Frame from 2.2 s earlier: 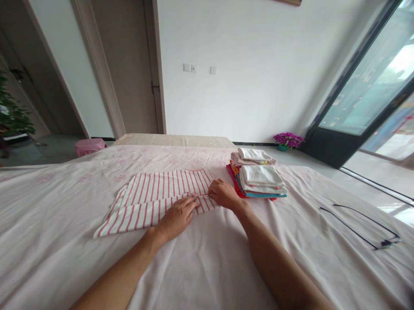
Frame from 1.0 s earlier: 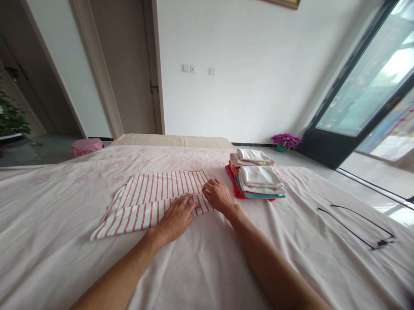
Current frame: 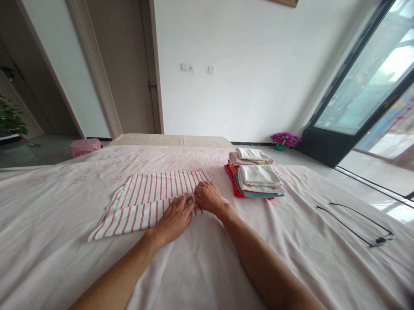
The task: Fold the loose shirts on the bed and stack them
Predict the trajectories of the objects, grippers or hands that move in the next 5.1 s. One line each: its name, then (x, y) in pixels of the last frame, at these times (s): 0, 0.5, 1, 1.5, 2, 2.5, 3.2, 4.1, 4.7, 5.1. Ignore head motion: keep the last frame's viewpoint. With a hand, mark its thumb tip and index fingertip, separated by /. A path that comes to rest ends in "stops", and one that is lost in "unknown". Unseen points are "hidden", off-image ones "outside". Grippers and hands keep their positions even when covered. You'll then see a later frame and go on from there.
left hand: (189, 211)/(197, 206) (189, 212)/(197, 208) (189, 213)/(197, 207) (188, 213)/(197, 207) (189, 212)/(196, 206) (189, 212)/(197, 206) (190, 220)/(197, 206) (142, 219)/(148, 203) (138, 214)/(141, 199) (159, 195)/(161, 192)
right hand: (198, 194)/(197, 195) (195, 194)/(196, 197) (197, 195)/(198, 198) (198, 191)/(199, 192) (196, 190)/(196, 190) (204, 189)/(205, 179) stops

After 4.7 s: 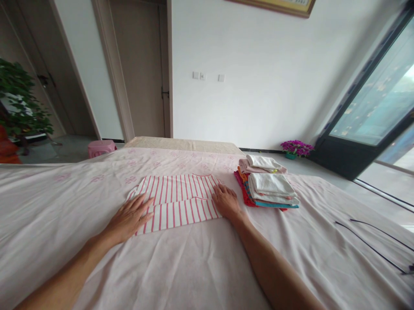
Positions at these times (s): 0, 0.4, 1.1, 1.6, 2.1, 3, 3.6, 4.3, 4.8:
left hand: (150, 216)/(153, 201) (171, 198)/(172, 196) (175, 180)/(176, 176) (175, 186)/(177, 186) (167, 198)/(170, 201) (139, 199)/(144, 198) (130, 199)/(134, 202) (151, 202)/(155, 196) (163, 203)/(167, 204)
right hand: (215, 194)/(214, 187) (214, 195)/(214, 187) (214, 194)/(211, 189) (214, 195)/(211, 189) (220, 191)/(215, 178) (221, 192)/(215, 191) (219, 192)/(215, 192) (218, 195)/(214, 194) (214, 196)/(208, 191)

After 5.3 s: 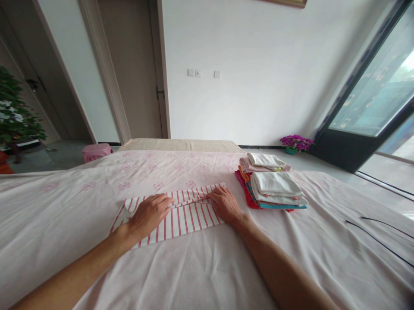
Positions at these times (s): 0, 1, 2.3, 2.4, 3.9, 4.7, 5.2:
left hand: (167, 208)/(173, 205) (183, 206)/(186, 206) (188, 206)/(190, 207) (188, 206)/(191, 207) (184, 209)/(184, 196) (184, 210)/(183, 196) (172, 207)/(174, 196)
right hand: (215, 200)/(207, 197) (219, 195)/(214, 192) (208, 198)/(202, 191) (206, 200)/(202, 192) (211, 198)/(212, 189) stops

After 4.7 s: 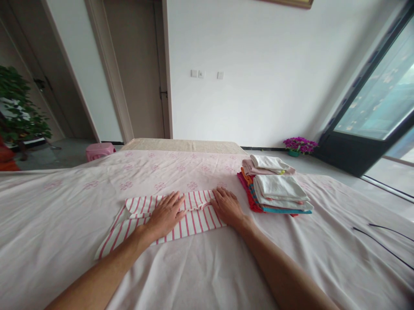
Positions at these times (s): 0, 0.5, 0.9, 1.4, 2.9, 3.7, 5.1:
left hand: (185, 212)/(185, 198) (174, 208)/(175, 197) (160, 207)/(159, 196) (148, 207)/(146, 194) (134, 204)/(127, 202) (136, 205)/(130, 198) (137, 203)/(134, 192)

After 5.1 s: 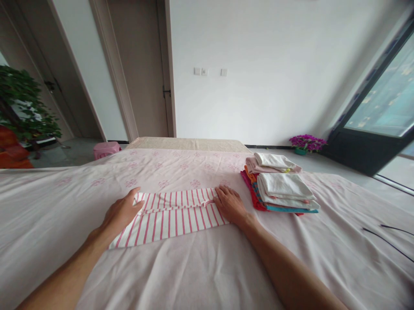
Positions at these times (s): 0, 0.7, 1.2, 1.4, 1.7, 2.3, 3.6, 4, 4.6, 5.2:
red and white striped shirt: (176, 214) (180, 214) (192, 213) (202, 214) (204, 216) (212, 207) (208, 207) (178, 205) (178, 203) (182, 203)
left hand: (141, 199)/(138, 189) (155, 195)/(152, 183) (187, 192)/(185, 177) (201, 192)/(197, 179) (194, 189)/(193, 179) (210, 210)/(207, 195) (191, 202)/(193, 189) (161, 195)/(162, 188) (194, 219)/(197, 218) (201, 214)/(204, 216)
right hand: (216, 197)/(215, 190) (215, 197)/(205, 191) (200, 198)/(192, 196) (205, 193)/(195, 196) (200, 202)/(197, 200) (224, 194)/(221, 194) (220, 192)/(216, 189) (227, 195)/(222, 189) stops

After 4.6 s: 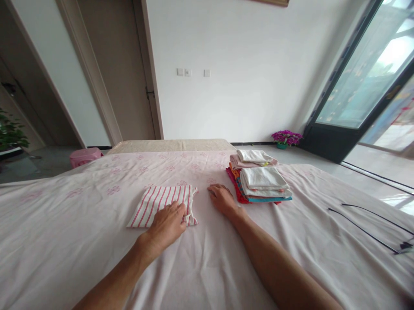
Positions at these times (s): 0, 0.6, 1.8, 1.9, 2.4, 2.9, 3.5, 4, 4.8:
red and white striped shirt: (163, 205) (167, 205) (168, 204) (168, 202) (172, 207) (171, 207) (167, 207) (166, 205) (187, 204)
left hand: (180, 219)/(184, 218) (187, 213)/(190, 214) (183, 219)/(188, 215) (182, 219)/(188, 216) (171, 196)/(173, 190) (167, 199)/(166, 190) (152, 194)/(146, 193) (158, 194)/(158, 193) (175, 197)/(180, 188)
right hand: (212, 193)/(207, 190) (212, 193)/(207, 190) (190, 185)/(191, 186) (192, 183)/(192, 184) (180, 196)/(179, 183) (177, 205)/(184, 190) (174, 201)/(179, 186) (164, 213)/(167, 196) (193, 191)/(189, 188)

